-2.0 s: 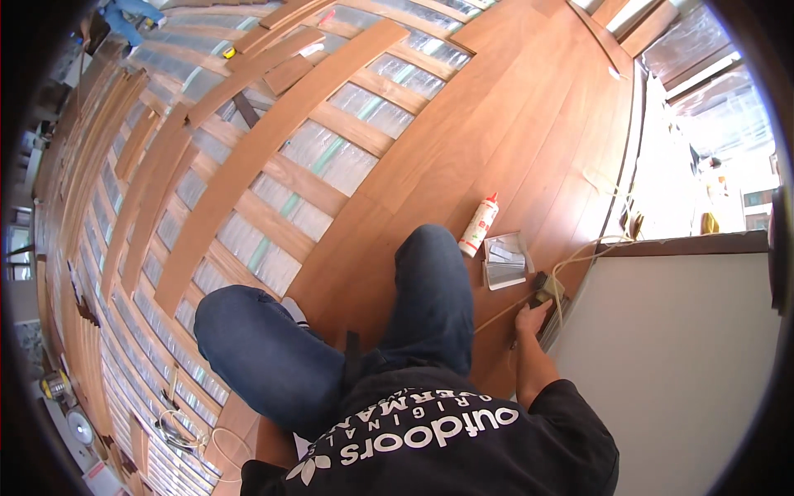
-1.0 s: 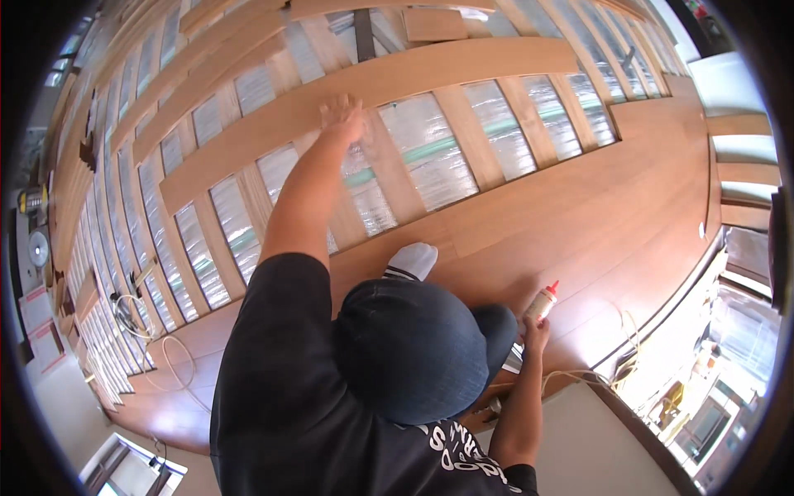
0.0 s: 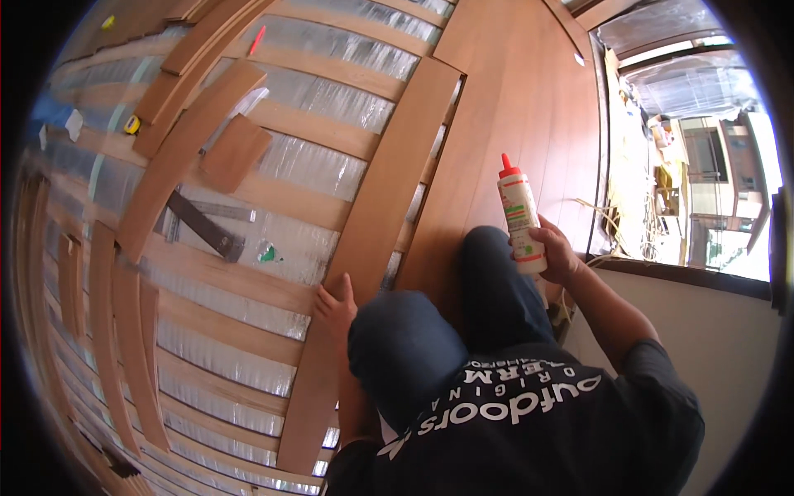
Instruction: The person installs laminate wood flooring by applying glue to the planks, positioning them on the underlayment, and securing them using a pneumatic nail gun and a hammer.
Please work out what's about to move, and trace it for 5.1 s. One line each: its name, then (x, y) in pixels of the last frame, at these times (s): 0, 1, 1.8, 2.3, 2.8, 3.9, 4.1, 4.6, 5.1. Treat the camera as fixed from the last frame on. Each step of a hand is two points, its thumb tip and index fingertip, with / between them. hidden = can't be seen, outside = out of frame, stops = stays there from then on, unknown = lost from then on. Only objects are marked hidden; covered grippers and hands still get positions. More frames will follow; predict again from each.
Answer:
white glue bottle with red nozzle: (521, 218) (346, 353) (310, 343) (354, 281) (459, 199) (537, 136) (524, 149) (499, 183) (504, 184)
long wooden flooring plank: (366, 242) (507, 283) (507, 283) (507, 283) (386, 252) (346, 334) (344, 340) (354, 264) (355, 205)
open box of nail strips: (533, 304) (533, 304) (539, 280) (564, 259) stops
left hand: (363, 294)/(342, 271) (403, 364)/(374, 340) (366, 361)/(335, 349) (417, 295)/(383, 271) (374, 272)/(344, 259) (334, 286)/(327, 298) (368, 283)/(344, 276) (361, 292)/(338, 265) (322, 293)/(302, 288)
right hand: (532, 230)/(515, 215) (481, 286)/(475, 266) (553, 268)/(553, 266) (482, 275)/(468, 272) (479, 182)/(468, 193) (551, 139)/(524, 149) (541, 150)/(517, 161) (513, 165)/(493, 177) (534, 162)/(508, 168)

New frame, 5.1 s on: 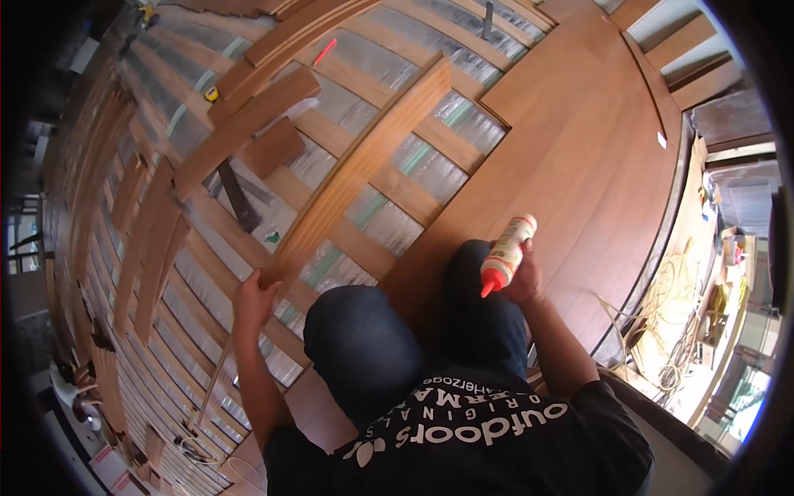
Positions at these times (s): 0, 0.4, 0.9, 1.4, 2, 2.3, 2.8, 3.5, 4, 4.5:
white glue bottle with red nozzle: (509, 252) (609, 250) (713, 254) (736, 233) (734, 230) (707, 216) (680, 210) (652, 212) (637, 264) (599, 230)
long wooden flooring plank: (310, 226) (296, 214) (370, 281) (420, 324) (434, 320) (437, 313) (368, 296) (362, 277) (313, 269) (305, 284)
left hand: (278, 282)/(269, 272) (225, 398)/(214, 378) (277, 434)/(263, 419) (291, 443)/(280, 430) (288, 440)/(278, 428) (286, 438)/(276, 425) (277, 440)/(268, 427) (260, 414)/(245, 408) (311, 262)/(299, 248) (297, 283)/(286, 277)
right hand: (529, 238)/(499, 236) (627, 270)/(611, 227) (741, 292)/(737, 228) (763, 269)/(751, 179) (753, 270)/(752, 185) (731, 245)/(722, 175) (697, 228)/(684, 175) (674, 231)/(658, 198) (655, 275)/(643, 250) (620, 230)/(598, 212)

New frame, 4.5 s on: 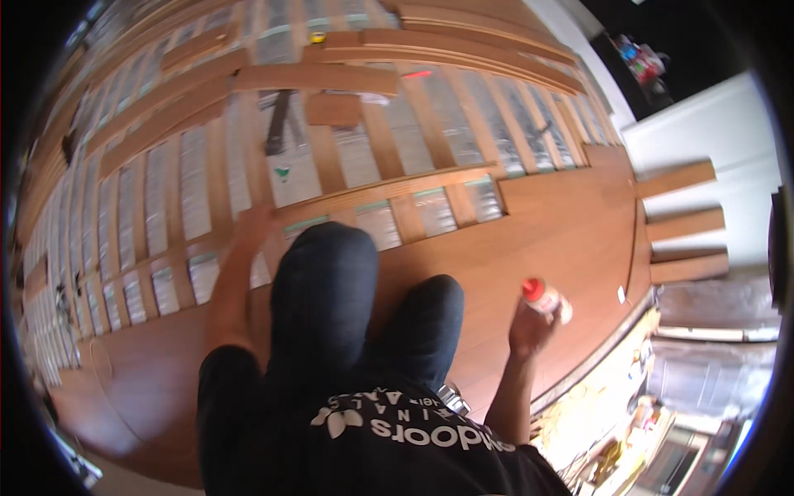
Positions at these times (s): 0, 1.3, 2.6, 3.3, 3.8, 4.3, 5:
white glue bottle with red nozzle: (546, 300) (96, 244) (149, 223) (172, 202) (183, 208) (199, 202) (371, 160)
long wooden flooring plank: (292, 217) (205, 232) (216, 235) (209, 236) (204, 242) (212, 238) (266, 224)
left hand: (277, 218)/(270, 209) (231, 215)/(233, 214) (233, 220)/(233, 208) (212, 232)/(215, 227) (176, 251)/(173, 245) (175, 247)/(172, 242) (206, 240)/(205, 230)
right hand: (564, 305)/(551, 286) (92, 251)/(91, 235) (147, 232)/(148, 218) (166, 194)/(170, 198) (178, 220)/(182, 207) (193, 216)/(195, 203) (357, 171)/(367, 163)

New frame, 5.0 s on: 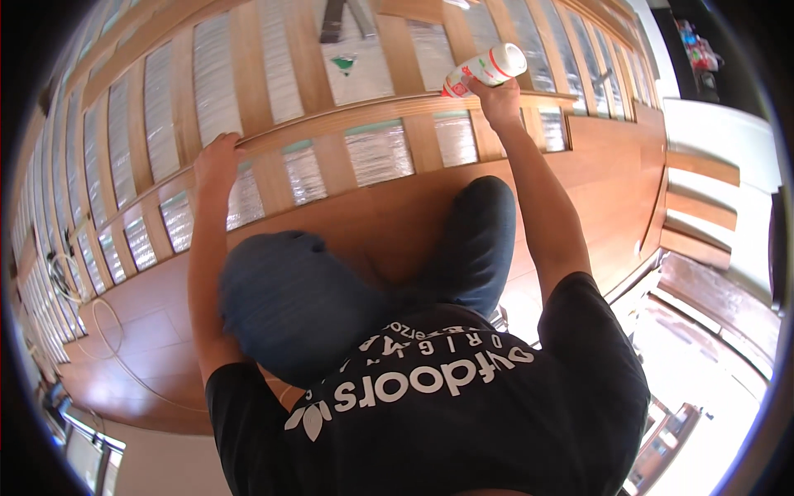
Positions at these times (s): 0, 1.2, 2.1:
white glue bottle with red nozzle: (484, 71) (599, 89) (551, 240)
long wooden flooring plank: (323, 125) (356, 114) (332, 134)
left hand: (240, 150)/(236, 137) (216, 161)/(216, 149) (237, 181)/(240, 167)
right hand: (466, 79)/(475, 71) (588, 87)/(599, 84) (554, 249)/(556, 244)

